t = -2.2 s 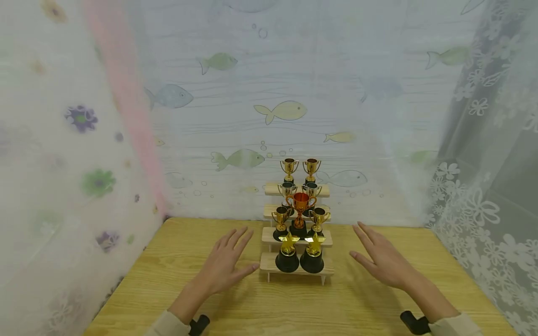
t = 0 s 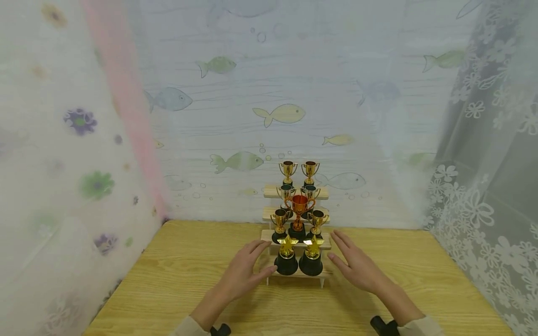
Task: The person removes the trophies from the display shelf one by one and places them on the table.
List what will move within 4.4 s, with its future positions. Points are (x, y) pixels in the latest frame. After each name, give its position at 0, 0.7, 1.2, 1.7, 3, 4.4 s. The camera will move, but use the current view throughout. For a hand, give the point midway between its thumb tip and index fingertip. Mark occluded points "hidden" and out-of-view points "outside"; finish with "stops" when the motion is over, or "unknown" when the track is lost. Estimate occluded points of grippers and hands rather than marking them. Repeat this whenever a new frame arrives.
gold star trophy with black base: (287, 258) (287, 258) (286, 257) (286, 256) (286, 256) (273, 253)
left hand: (272, 254) (277, 255) (283, 256) (286, 256) (288, 255) (274, 252)

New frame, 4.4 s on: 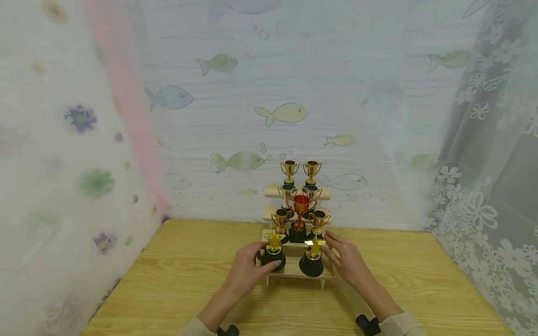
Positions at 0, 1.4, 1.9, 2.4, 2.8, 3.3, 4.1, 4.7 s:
gold star trophy with black base: (273, 254) (248, 246) (245, 241) (241, 236) (239, 234) (235, 231) (232, 227) (229, 228)
left hand: (275, 252) (248, 247) (244, 242) (241, 237) (239, 235) (234, 231) (231, 227) (228, 228)

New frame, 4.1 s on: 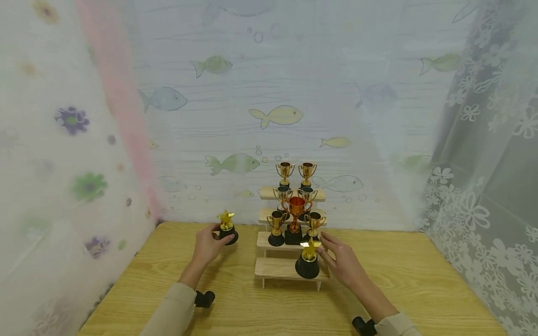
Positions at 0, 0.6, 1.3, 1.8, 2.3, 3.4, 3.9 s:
left hand: (227, 230) (224, 231) (222, 233) (222, 234) (220, 236) (221, 243) (233, 248)

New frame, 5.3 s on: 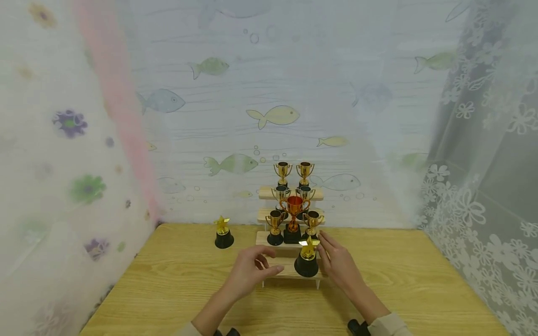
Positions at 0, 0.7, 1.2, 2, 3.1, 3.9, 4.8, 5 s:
gold star trophy with black base: (307, 259) (307, 259) (308, 257) (307, 257) (300, 257) (288, 255) (274, 255) (269, 255)
left hand: (279, 261) (301, 255) (306, 257) (309, 257) (301, 257) (288, 255) (274, 256) (269, 255)

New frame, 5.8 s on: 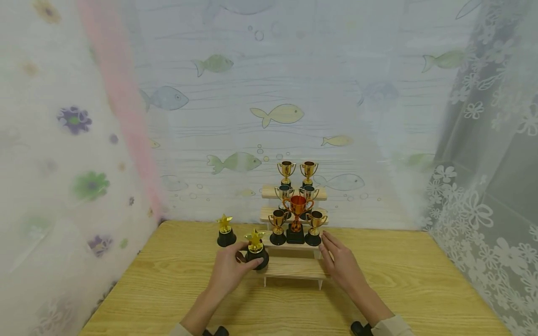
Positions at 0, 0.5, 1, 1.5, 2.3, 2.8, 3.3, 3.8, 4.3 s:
gold star trophy with black base: (256, 251) (247, 249) (238, 246) (224, 244) (211, 243) (207, 243) stops
left hand: (254, 250) (246, 249) (236, 248) (223, 245) (210, 243) (205, 245) (203, 247) (202, 247) (199, 248)

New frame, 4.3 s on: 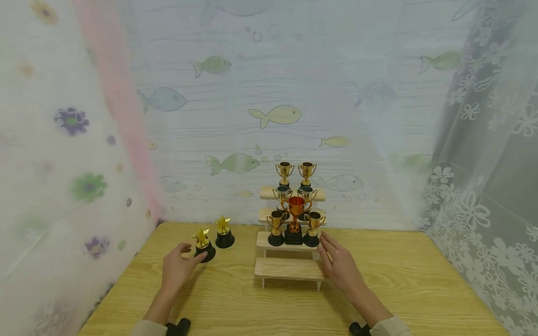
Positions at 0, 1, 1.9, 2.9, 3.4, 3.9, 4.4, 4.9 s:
left hand: (197, 249) (227, 246) (259, 238) (275, 232) (277, 233) (278, 234) (277, 231) (274, 231)

